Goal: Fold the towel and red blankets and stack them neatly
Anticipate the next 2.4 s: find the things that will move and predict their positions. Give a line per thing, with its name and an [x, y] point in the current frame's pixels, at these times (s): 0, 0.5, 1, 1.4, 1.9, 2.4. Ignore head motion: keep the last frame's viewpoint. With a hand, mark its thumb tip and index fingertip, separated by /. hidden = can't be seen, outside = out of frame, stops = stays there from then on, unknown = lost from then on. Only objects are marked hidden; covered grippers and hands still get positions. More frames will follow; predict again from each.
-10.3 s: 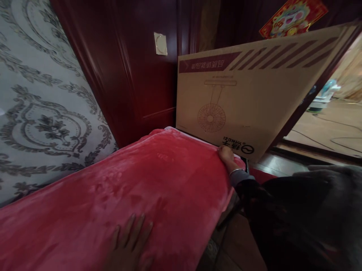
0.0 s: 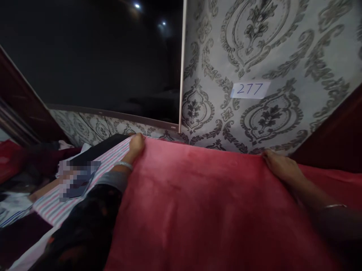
red plush blanket: [221, 211] [225, 215] [242, 251] outside outside outside
left hand: [143, 140]/[143, 140] [143, 154]/[141, 154] [104, 210]/[101, 207] [103, 215]/[95, 217] [99, 218]/[94, 221] [101, 217]/[100, 213]

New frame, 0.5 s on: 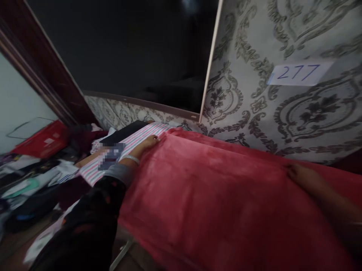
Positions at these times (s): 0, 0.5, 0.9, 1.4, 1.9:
red plush blanket: [238, 207] [258, 240] outside outside outside
left hand: [161, 140]/[158, 140] [130, 182]/[126, 180] [129, 186]/[123, 187] [126, 188]/[122, 189] [127, 187]/[125, 184]

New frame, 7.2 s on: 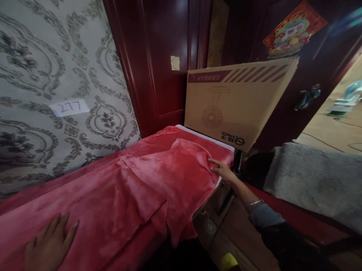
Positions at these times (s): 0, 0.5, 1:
red plush blanket: [116, 196] [97, 215] [92, 225]
right hand: [208, 168]/[205, 161] [147, 150]/[133, 143] [135, 237]/[121, 230]

